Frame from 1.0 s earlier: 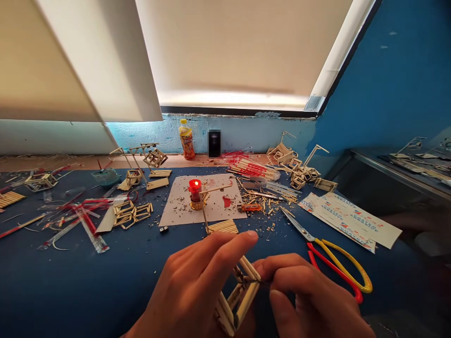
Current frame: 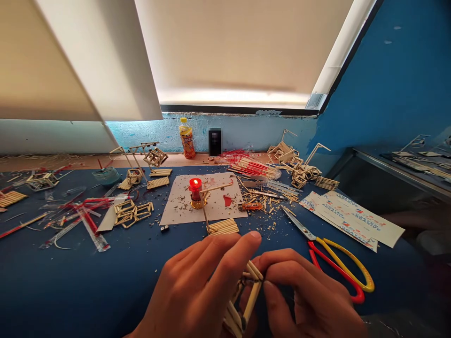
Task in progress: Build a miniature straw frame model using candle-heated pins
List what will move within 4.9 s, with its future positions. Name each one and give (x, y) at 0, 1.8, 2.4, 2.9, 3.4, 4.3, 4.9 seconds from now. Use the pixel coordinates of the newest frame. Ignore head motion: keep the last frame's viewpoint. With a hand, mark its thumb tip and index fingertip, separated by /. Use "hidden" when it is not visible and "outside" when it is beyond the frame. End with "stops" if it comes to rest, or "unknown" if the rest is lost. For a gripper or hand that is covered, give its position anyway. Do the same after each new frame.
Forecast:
small wooden stick cube frame: (243, 297) (288, 282) (282, 287) (279, 284) (278, 280) (280, 294) (275, 287)
left hand: (244, 285)/(255, 243) (271, 284)/(277, 257) (266, 283)/(279, 270) (263, 279)/(276, 262) (260, 275)/(274, 259) (263, 300)/(275, 267) (268, 276)/(283, 260)

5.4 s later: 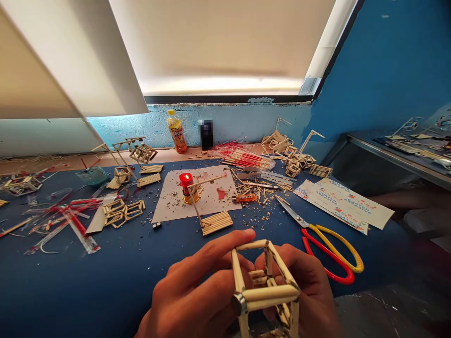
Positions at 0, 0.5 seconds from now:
left hand: (257, 293)/(265, 280) (243, 295)/(258, 274)

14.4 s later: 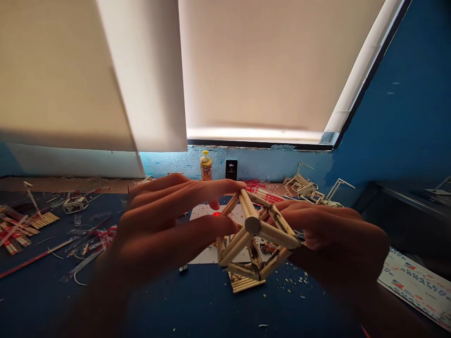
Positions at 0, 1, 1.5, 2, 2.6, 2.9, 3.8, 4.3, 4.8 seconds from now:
small wooden stick cube frame: (255, 238) (254, 235) (256, 234) (250, 232) (248, 231) (248, 223) (233, 191) (224, 198) (221, 205)
left hand: (214, 212)/(229, 233) (216, 220)/(236, 235) (212, 221)/(236, 237) (207, 212)/(234, 228) (211, 216)/(232, 226) (212, 216)/(227, 227) (223, 201)/(227, 196) (219, 210)/(212, 212) (218, 217)/(218, 194)
right hand: (269, 239)/(268, 229) (265, 241)/(256, 237) (270, 244)/(260, 241) (262, 243)/(261, 243) (267, 247)/(258, 241) (262, 239)/(254, 234) (245, 200)/(237, 199) (234, 204)/(229, 208) (230, 210)/(224, 212)

